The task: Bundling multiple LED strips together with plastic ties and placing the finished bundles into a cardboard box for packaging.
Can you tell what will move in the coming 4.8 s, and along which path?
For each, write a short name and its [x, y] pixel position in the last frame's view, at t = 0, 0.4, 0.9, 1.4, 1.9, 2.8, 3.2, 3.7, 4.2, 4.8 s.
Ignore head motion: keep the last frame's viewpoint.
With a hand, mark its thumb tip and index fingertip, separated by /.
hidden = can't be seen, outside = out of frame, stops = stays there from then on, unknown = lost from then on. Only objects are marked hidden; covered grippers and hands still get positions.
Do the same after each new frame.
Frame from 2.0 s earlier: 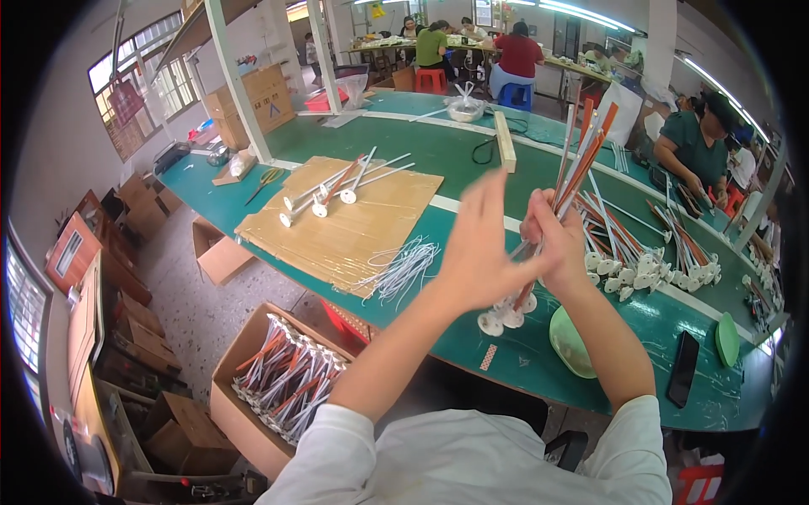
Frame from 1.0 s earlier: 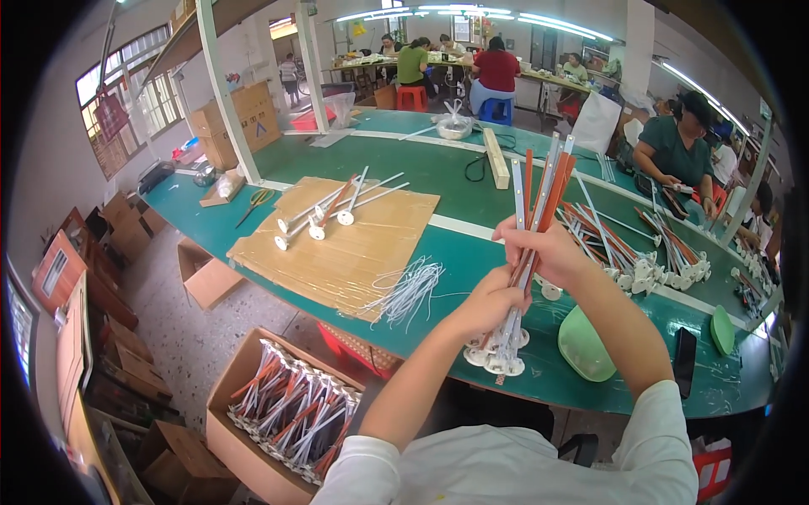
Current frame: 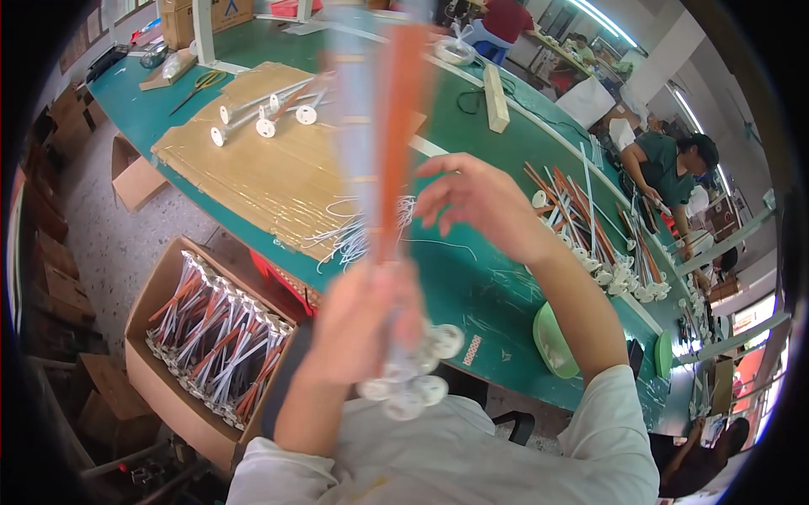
bundle of orange and white LED strips: [383, 240] [261, 270] [330, 284] [467, 372] [477, 384] [471, 383] [456, 366] [452, 364] [458, 366] [447, 355]
white plastic twist tie: hidden hidden [459, 228] [483, 379] [469, 398] [475, 400] [469, 390] [466, 392] [461, 395] [446, 377]
left hand: [380, 267]/[405, 293] [262, 293]/[296, 310] [336, 313]/[375, 284] [458, 403]/[488, 353] [467, 399]/[482, 364] [480, 410]/[492, 349] [447, 384]/[474, 378] [447, 374]/[465, 381] [449, 368]/[464, 398] [441, 356]/[457, 373]
right hand: [462, 168]/[423, 182] [386, 251]/[382, 246] [482, 212]/[488, 193] [481, 384]/[485, 380] [486, 417]/[479, 410] [481, 398]/[484, 398] [474, 390]/[488, 382] [481, 390]/[491, 384] [481, 389]/[486, 385] [464, 383]/[468, 377]

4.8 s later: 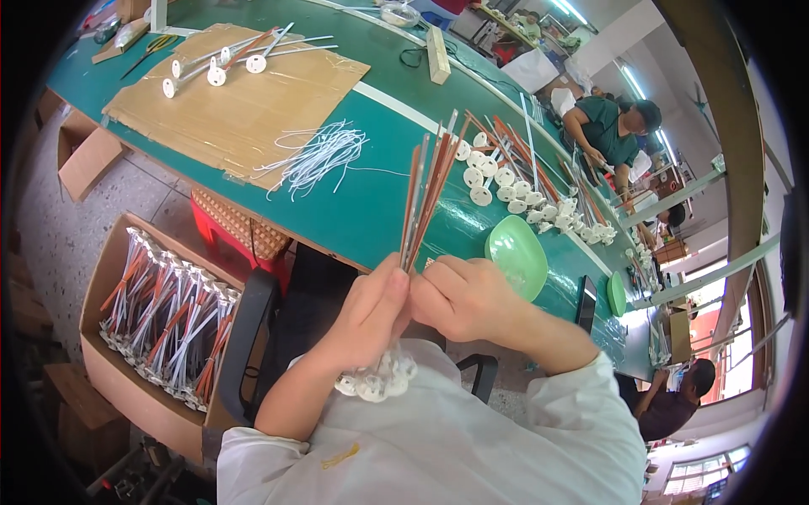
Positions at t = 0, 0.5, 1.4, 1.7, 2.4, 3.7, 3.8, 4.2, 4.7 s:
bundle of orange and white LED strips: [404, 268] [398, 267] [391, 262] [379, 253] [387, 259] [430, 282] [437, 284] [110, 284] [161, 321]
white plastic twist tie: [407, 292] [393, 282] [384, 272] [391, 267] [382, 265] hidden hidden hidden hidden
left hand: [399, 266]/[417, 291] [406, 282]/[391, 267] [399, 272]/[395, 273] [386, 252]/[389, 265] [401, 265]/[395, 264] [410, 295]/[446, 293] [416, 286]/[458, 293] [63, 289]/[74, 261] [136, 325]/[143, 319]
right hand: [425, 301]/[428, 291] [421, 278]/[407, 286] [411, 276]/[401, 289] [413, 270]/[423, 247] [405, 273]/[396, 280] [417, 304]/[408, 264] [424, 305]/[418, 253] [322, 203]/[322, 185] [352, 208]/[352, 181]

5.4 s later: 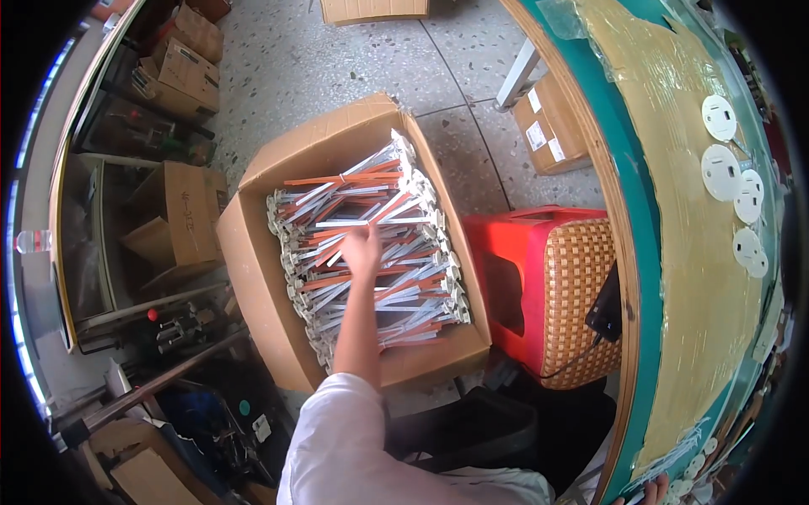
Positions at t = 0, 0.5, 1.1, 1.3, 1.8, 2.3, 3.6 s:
left hand: [371, 223]/[367, 234] [322, 204]/[317, 194] [633, 493]/[647, 473] outside [702, 461]/[710, 451] [693, 457]/[703, 441] [691, 449]/[703, 439]
right hand: [626, 496]/[656, 478] outside/[650, 484] outside outside outside outside outside

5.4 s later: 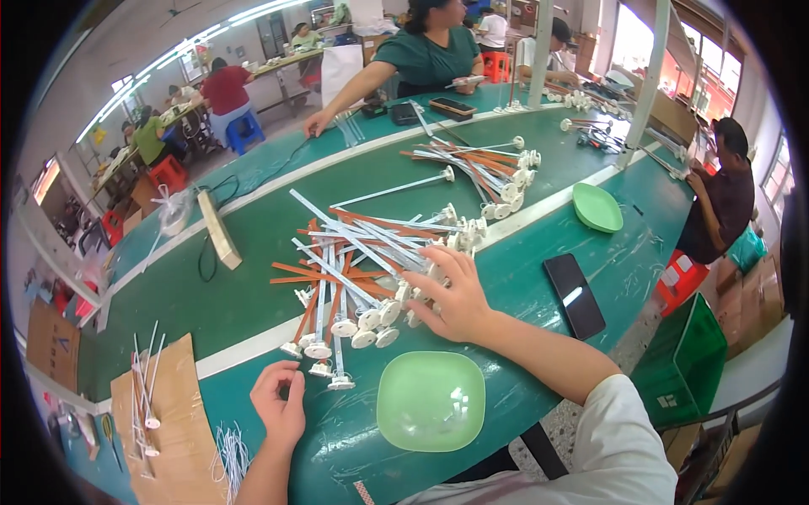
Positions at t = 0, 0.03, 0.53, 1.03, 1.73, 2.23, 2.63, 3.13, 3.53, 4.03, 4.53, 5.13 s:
bunch of white twist ties: [231, 458] [231, 458] [231, 458] [231, 458] [231, 458] [231, 458] [231, 458] [231, 458] [231, 458] [231, 458] [238, 465] [229, 442]
single LED strip with round white base: [305, 316] [305, 316] [305, 316] [305, 316] [305, 316] [291, 336] [196, 327] [256, 310] [278, 321] [269, 330] [277, 323] [277, 323]
left hand: [297, 377]/[297, 379] [298, 377]/[297, 379] [293, 378]/[294, 380] [310, 377]/[293, 354] [312, 381]/[292, 344] [288, 383]/[277, 368] [146, 415]/[156, 407] [286, 375]/[272, 370] [292, 379]/[280, 378] [288, 386]/[278, 385] [245, 450]/[232, 431] [231, 446]/[219, 437]

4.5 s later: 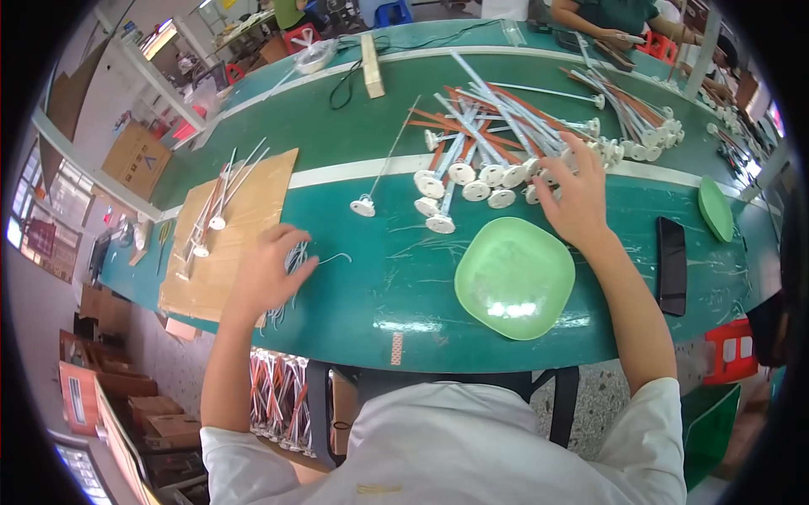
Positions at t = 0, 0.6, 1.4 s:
bunch of white twist ties: [291, 268] [293, 250] [298, 255]
left hand: [306, 261]/[303, 238] [291, 259]/[284, 246] [406, 211]/[388, 179]

